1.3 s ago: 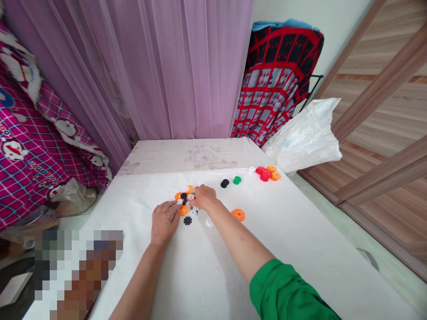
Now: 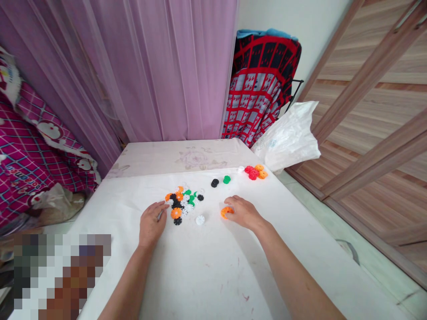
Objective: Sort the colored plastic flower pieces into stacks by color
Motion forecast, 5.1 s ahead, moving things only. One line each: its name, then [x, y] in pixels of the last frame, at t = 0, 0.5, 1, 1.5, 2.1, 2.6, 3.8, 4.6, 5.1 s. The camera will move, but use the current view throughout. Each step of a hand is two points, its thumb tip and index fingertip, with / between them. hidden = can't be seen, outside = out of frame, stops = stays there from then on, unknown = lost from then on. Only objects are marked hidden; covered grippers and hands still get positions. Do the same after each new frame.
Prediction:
orange flower piece: [180, 189] [180, 189] [180, 189] [192, 185] [193, 186] [193, 183] [227, 212] stops
orange flower piece: [179, 196] [179, 196] [179, 196] [179, 196] [179, 196] [179, 196] [179, 196] [198, 197] [200, 202]
orange flower piece: [176, 212] [176, 212] [180, 216] [183, 205] stops
left hand: [164, 210]/[169, 207] [160, 211]/[167, 206] [179, 220]/[176, 204] [177, 209]/[179, 200] [179, 212]/[180, 203] [179, 212]/[180, 203] [175, 209]/[176, 201] [175, 210]/[177, 204] [176, 211]/[178, 205]
right hand: [230, 213]/[225, 204] [170, 206]/[166, 199] [198, 204]/[191, 201] [197, 188]/[195, 188] [204, 191]/[202, 192] [194, 188]/[196, 184] [238, 221]/[230, 207] [201, 200]/[196, 197] [204, 198]/[199, 190]

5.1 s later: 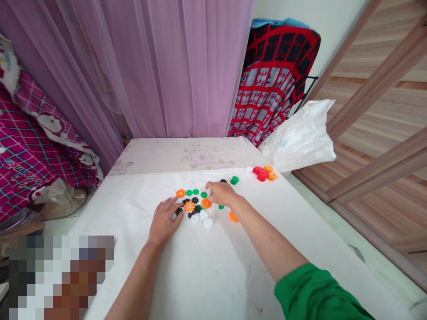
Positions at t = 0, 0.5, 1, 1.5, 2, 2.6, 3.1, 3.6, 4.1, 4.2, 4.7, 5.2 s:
orange flower piece: [206, 204] [204, 204] [238, 205] [228, 187] [242, 211] [235, 217] [235, 217] [235, 217] hidden hidden hidden hidden
orange flower piece: [189, 206] [189, 206] [189, 206] [189, 206] [189, 206] [189, 206] [190, 206] [240, 200] [235, 215] stops
left hand: [182, 212]/[183, 205] [181, 212]/[182, 206] [181, 212]/[182, 205] [180, 211]/[182, 205] [180, 211]/[182, 205] [178, 211]/[184, 206] [174, 208]/[176, 200] [175, 207]/[176, 201] [174, 208]/[177, 202] [174, 208]/[177, 202] [171, 206]/[174, 200] [166, 206]/[169, 200]
right hand: [210, 199]/[205, 191] [205, 209]/[202, 202] [240, 209]/[232, 194] [226, 191]/[224, 182] [245, 218]/[238, 210] [224, 205]/[218, 202] [189, 210]/[190, 203] [239, 205]/[234, 199] [237, 223]/[228, 211] [238, 223]/[228, 214] [230, 211]/[223, 202] [180, 196]/[178, 196]

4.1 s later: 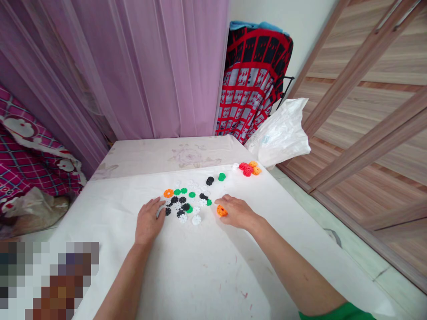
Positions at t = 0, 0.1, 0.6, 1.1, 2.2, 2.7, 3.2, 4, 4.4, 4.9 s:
orange flower piece: [169, 193] [169, 193] [169, 193] [166, 193] [223, 209] [221, 210] [257, 186] [260, 182] [261, 180] [259, 175]
stack of orange flower pieces: [222, 212] [222, 212] [222, 212] [222, 212] [222, 212] [222, 211] [257, 187] [260, 184] [260, 181] [259, 176]
left hand: [163, 208]/[165, 202] [163, 208]/[165, 202] [159, 207]/[163, 200] stops
right hand: [224, 217]/[216, 207] [226, 217]/[216, 210] [217, 207]/[211, 198] [168, 196]/[166, 196] [227, 216]/[219, 206] [223, 216]/[220, 211] [257, 191]/[254, 187] [269, 196]/[264, 193] [263, 189]/[259, 189] [262, 184]/[259, 184]

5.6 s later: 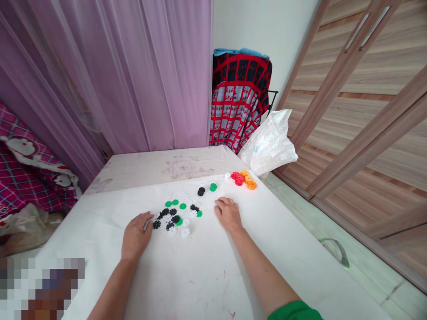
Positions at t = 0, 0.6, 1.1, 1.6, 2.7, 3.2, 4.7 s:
stack of white flower pieces: [185, 232] [185, 232] [187, 232] [187, 233] [213, 205] stops
white flower piece: [193, 214] [193, 214] [193, 214] [193, 214] [193, 214] [194, 214] [202, 215]
right hand: [216, 207]/[214, 203] [207, 209]/[208, 205] [189, 233]/[188, 227] [189, 239]/[187, 223] [212, 209]/[215, 198] [197, 219]/[195, 212] [202, 214]/[199, 213]

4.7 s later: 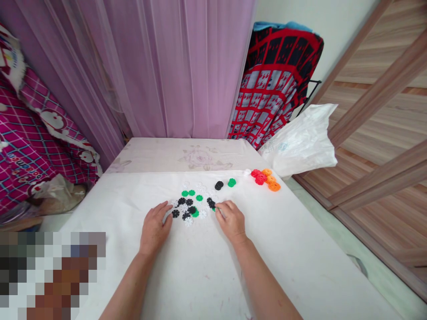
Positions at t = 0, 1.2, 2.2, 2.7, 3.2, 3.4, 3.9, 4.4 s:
stack of white flower pieces: [229, 200] [229, 200] [233, 197] [248, 183] [246, 179] [250, 184] [248, 180] [249, 178]
white flower piece: [219, 210] [229, 198] hidden hidden hidden hidden hidden hidden
right hand: [219, 208]/[215, 206] [229, 201]/[231, 195] [233, 202]/[234, 192] [247, 186]/[250, 180] [245, 181]/[251, 176] [251, 188]/[255, 182] [248, 187]/[245, 185] [249, 184]/[247, 183]

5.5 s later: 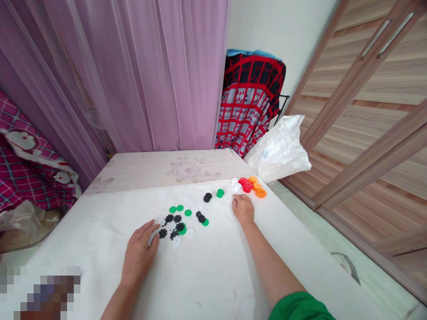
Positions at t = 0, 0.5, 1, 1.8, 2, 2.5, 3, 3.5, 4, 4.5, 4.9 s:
green flower piece: [206, 222] [204, 223] [202, 228] [199, 235] [205, 229] [221, 192] [220, 193] [220, 193] [220, 193] hidden hidden
green flower piece: [188, 212] [188, 212] [188, 212] [188, 212] [188, 212] [188, 212] [188, 212] [189, 213] [196, 208] [222, 192] [221, 192]
left hand: [157, 234]/[159, 226] [160, 233]/[163, 224] [171, 253]/[174, 237] [175, 246]/[171, 229] [160, 229]/[157, 218] [158, 231]/[156, 220] [158, 231]/[157, 220] [161, 230]/[162, 220] stops
right hand: [236, 199]/[233, 196] [206, 226]/[202, 217] [201, 238]/[193, 233] [199, 237]/[198, 233] [206, 228]/[206, 226] [221, 191]/[223, 189] [223, 194]/[221, 192] [191, 218]/[188, 213] [198, 210]/[198, 206] [221, 193]/[224, 191] [223, 192]/[225, 190]

